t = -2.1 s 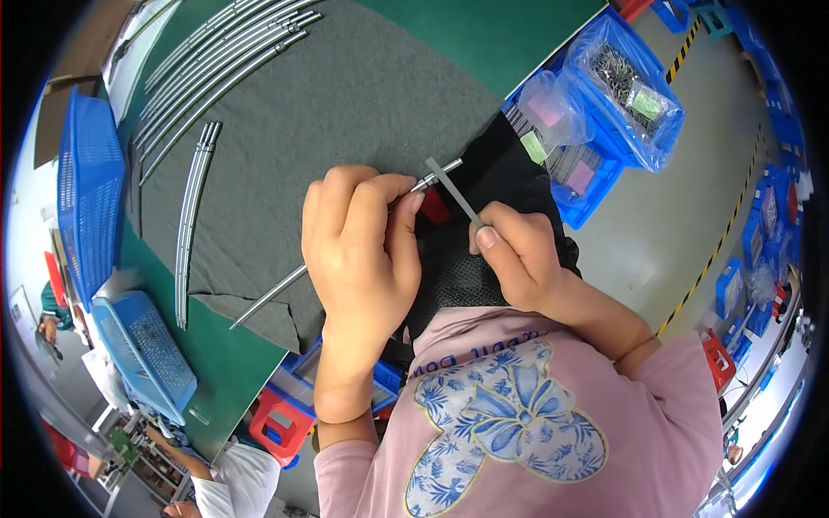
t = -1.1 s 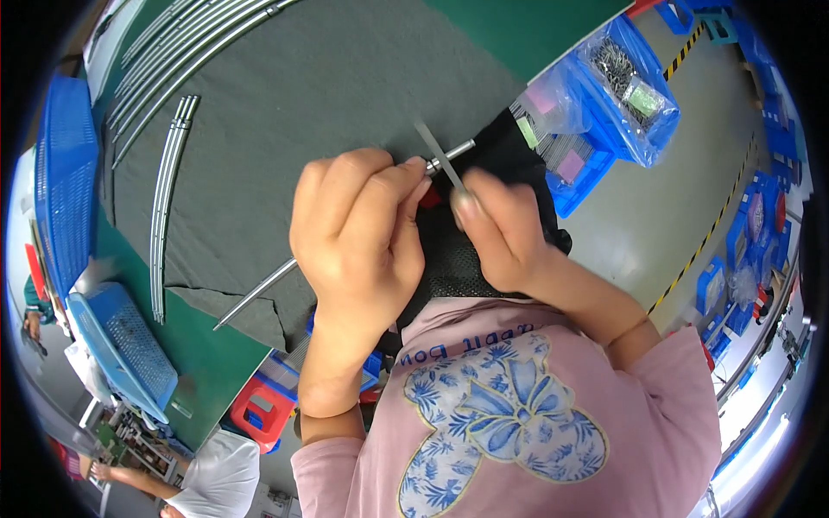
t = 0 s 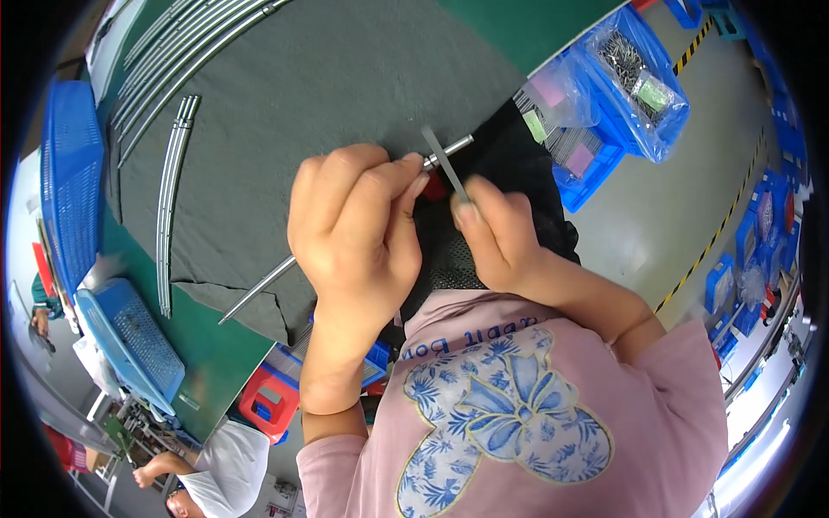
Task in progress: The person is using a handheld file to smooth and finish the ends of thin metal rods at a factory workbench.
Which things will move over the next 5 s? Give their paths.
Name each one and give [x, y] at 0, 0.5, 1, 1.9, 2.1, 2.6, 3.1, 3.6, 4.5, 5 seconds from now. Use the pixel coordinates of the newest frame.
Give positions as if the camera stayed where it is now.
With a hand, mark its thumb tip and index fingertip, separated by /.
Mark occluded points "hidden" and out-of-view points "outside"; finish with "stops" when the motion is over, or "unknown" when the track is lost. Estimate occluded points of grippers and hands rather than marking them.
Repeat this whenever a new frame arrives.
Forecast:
flat grey hand file: [451, 174] [436, 151] [424, 144] [550, 153] [550, 109] [499, 89] [515, 42] [527, 2] outside [491, 127]
thin steel rod with collar: [338, 225] [343, 224] [342, 226] [339, 222] [339, 222] [333, 226] [320, 246] [192, 85] stops
thin steel rod with collar: [174, 202] [174, 202] [174, 202] [174, 202] [174, 202] [174, 202] [174, 202] [174, 202] [199, 232] [311, 256]
dark grey cloth: [307, 135] [307, 135] [307, 135] [307, 135] [314, 129] [308, 128] [284, 147] [276, 129] [290, 100] [310, 138]
left hand: [414, 178]/[412, 170] [411, 178]/[409, 169] [410, 177]/[407, 169] [405, 174]/[404, 163] [405, 172]/[404, 160] [406, 168]/[405, 161] [408, 190]/[402, 181] [257, 6]/[249, 3] [242, 170]/[230, 166] [378, 193]/[370, 174]
right hand: [448, 207]/[450, 202] [443, 200]/[450, 196] [440, 192]/[447, 193] [526, 180]/[521, 175] [501, 125]/[504, 109] [423, 133]/[462, 137] [564, 115]/[577, 111] [485, 50]/[491, 48] [545, 18]/[513, 22] [506, 165]/[508, 187]

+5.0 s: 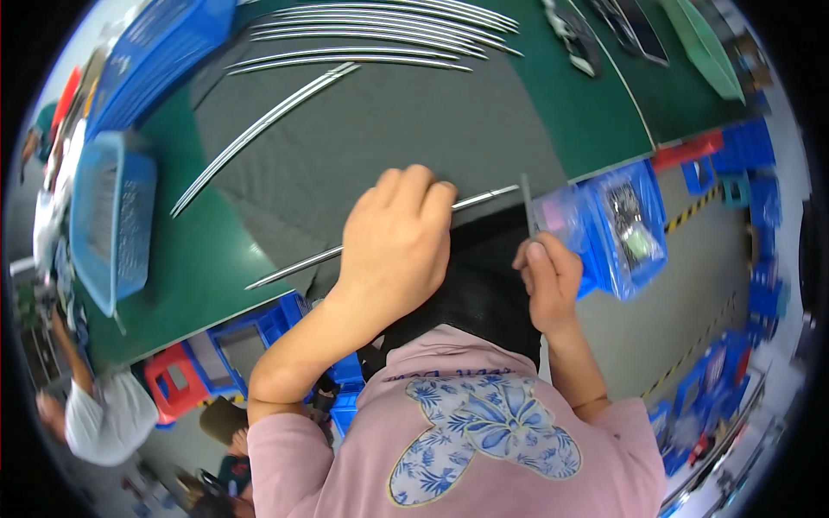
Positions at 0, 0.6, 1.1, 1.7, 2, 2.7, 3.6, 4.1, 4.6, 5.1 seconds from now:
flat grey hand file: [530, 215] [517, 239] [499, 236] [495, 211] [496, 224] [497, 243] [493, 251] [489, 230] [486, 220] [491, 255]
thin steel rod with collar: [383, 234] [394, 246] [397, 239] stops
left hand: [443, 221]/[449, 204] [467, 233]/[476, 220] [470, 222]/[479, 208] [471, 225]/[480, 207] [469, 229]/[480, 212] [461, 234]/[478, 213] stops
right hand: [530, 244]/[522, 262] [517, 269]/[512, 286] [503, 264]/[502, 281] [491, 241]/[491, 256] [494, 256]/[496, 271] [490, 265]/[488, 272] [481, 269]/[481, 273] [482, 265]/[482, 275] [479, 252]/[479, 263] [478, 270]/[479, 280]

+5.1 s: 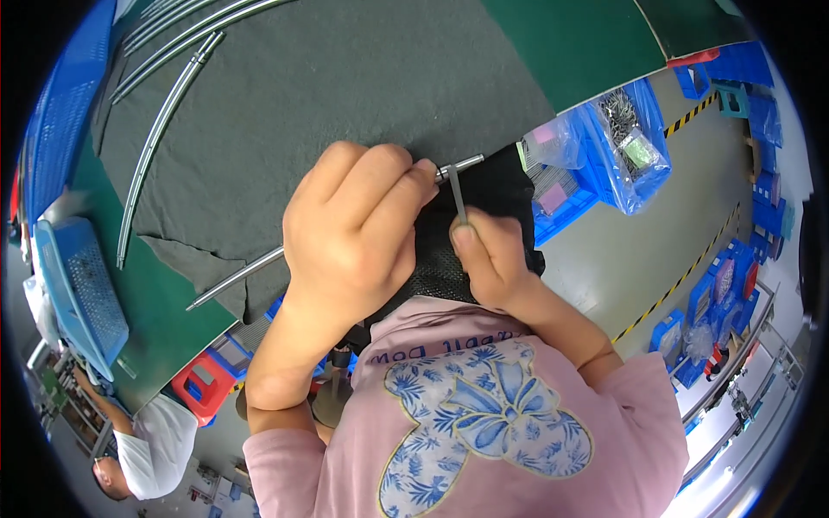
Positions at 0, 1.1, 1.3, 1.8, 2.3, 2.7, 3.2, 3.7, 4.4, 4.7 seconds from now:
flat grey hand file: [460, 203] [446, 168] [527, 207] [591, 154] [572, 161] [590, 160] [487, 176] [443, 170] [455, 190] [457, 190]
left hand: [405, 202]/[420, 170] [411, 195]/[419, 174] [408, 190]/[415, 171] [408, 179]/[405, 172] stops
right hand: [445, 227]/[451, 235] [442, 211]/[448, 222] [512, 218]/[498, 224] [517, 160]/[515, 165] [503, 174]/[500, 167] [510, 144]/[537, 159] [492, 224]/[478, 239] [466, 207]/[460, 251] [461, 226]/[457, 246] [470, 225]/[470, 255]

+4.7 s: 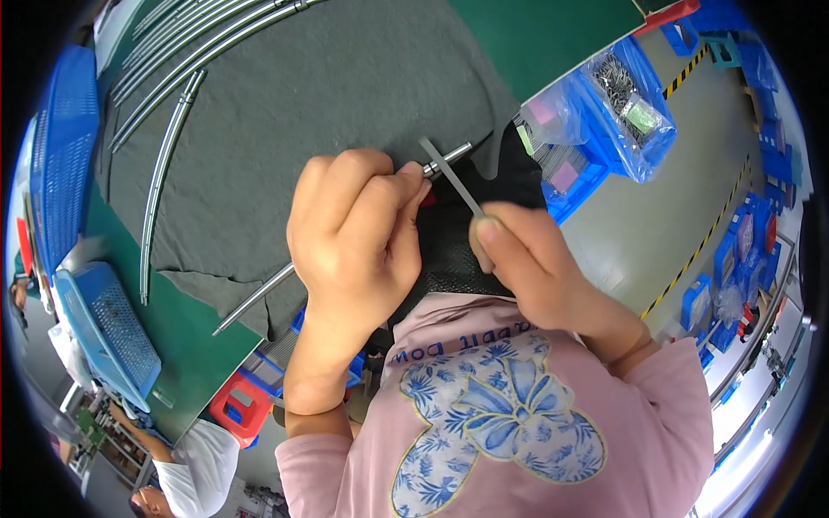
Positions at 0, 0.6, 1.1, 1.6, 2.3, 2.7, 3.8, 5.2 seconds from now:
flat grey hand file: [457, 184] [440, 169] [454, 190] [571, 129] [539, 125] [527, 120] [459, 190] [458, 173]
left hand: [412, 181]/[407, 183] [409, 182]/[406, 181] [409, 180]/[403, 182] [401, 179]/[397, 176] [401, 175]/[399, 171] [394, 171]/[397, 162] [409, 174]/[410, 164] [418, 174]/[412, 180]
right hand: [475, 218]/[480, 247] [446, 202]/[448, 215] [461, 219]/[464, 227] [466, 164]/[483, 154] [511, 177]/[512, 180] [502, 167]/[502, 173] [471, 229]/[475, 237] [461, 216]/[457, 226]

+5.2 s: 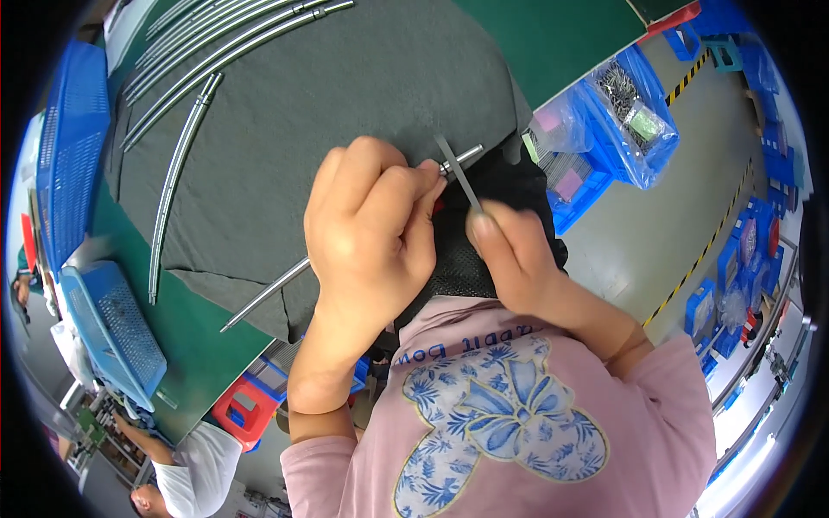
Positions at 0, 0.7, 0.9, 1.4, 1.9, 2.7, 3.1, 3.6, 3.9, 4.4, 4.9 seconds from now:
flat grey hand file: [464, 181] [451, 172] [462, 197] [438, 154] [470, 187] [460, 169] [471, 184] [464, 181] [474, 143] [561, 120] [597, 136]
right hand: [467, 223]/[463, 233] [451, 211]/[455, 216] [458, 228]/[461, 231] [452, 207]/[457, 222] [484, 231]/[497, 246] [465, 209]/[476, 218] [469, 215]/[472, 223] [459, 213]/[453, 202] [478, 185]/[477, 192] [477, 161]/[496, 151] [540, 158]/[552, 155]

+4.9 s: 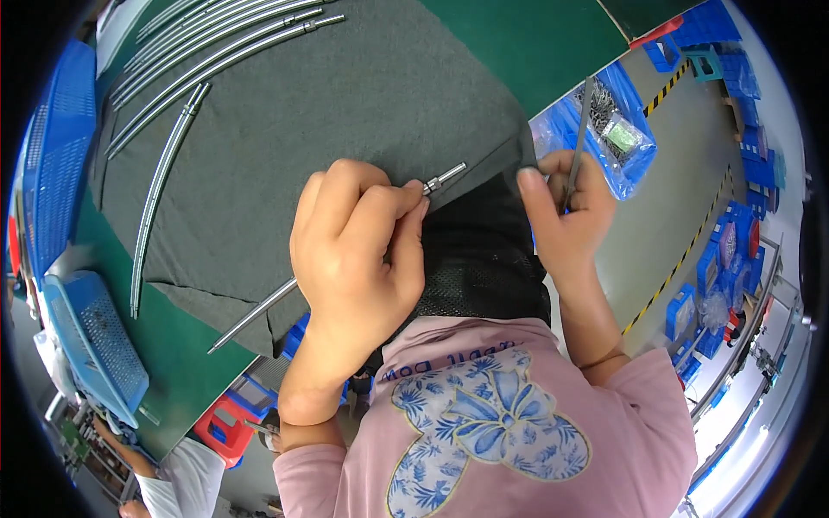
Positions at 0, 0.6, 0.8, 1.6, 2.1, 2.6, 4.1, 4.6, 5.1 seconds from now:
flat grey hand file: [578, 149] [495, 167] [462, 193] [439, 182] [452, 206] [545, 164] [416, 223] [413, 216] [460, 130]
thin steel rod with collar: [334, 253] [337, 248] [334, 246] [335, 246] [337, 245] [337, 244] [159, 514] [223, 365] [327, 250]
dark grey cloth: [311, 155] [291, 160] stops
left hand: [405, 203]/[403, 202] [403, 209]/[407, 195] [399, 204]/[402, 190] [402, 194]/[408, 186] [403, 197]/[409, 188] [397, 198]/[402, 188] unknown
right hand: [522, 171]/[533, 168] [517, 218]/[511, 166] [503, 248]/[478, 200] [488, 244]/[444, 189] [497, 257]/[457, 207] [509, 196]/[536, 151] [395, 257]/[393, 252] [399, 243]/[393, 265] [451, 176]/[447, 201]

